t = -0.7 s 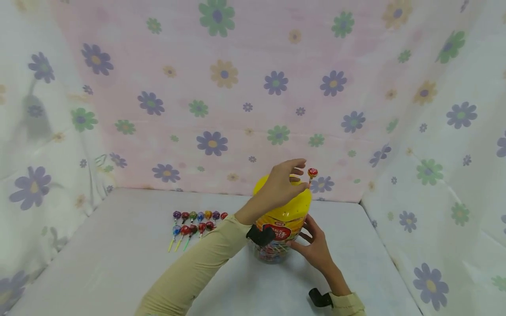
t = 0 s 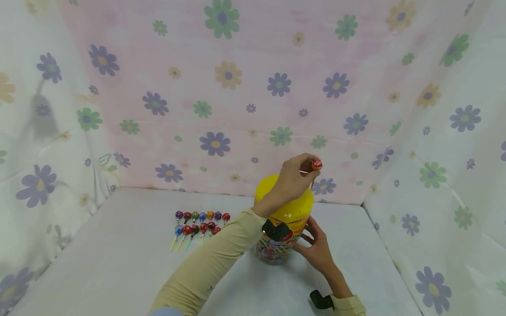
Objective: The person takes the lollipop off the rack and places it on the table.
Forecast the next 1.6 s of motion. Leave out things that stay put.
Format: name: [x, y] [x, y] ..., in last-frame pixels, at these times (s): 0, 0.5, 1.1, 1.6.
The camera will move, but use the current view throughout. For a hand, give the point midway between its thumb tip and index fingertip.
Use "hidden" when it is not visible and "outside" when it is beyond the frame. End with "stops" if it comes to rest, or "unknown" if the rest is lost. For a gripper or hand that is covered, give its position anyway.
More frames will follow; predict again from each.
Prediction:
red and yellow lollipop: [316, 167] [291, 184] [193, 213] [168, 226]
left hand: [315, 169] [288, 183] [191, 212] [163, 226]

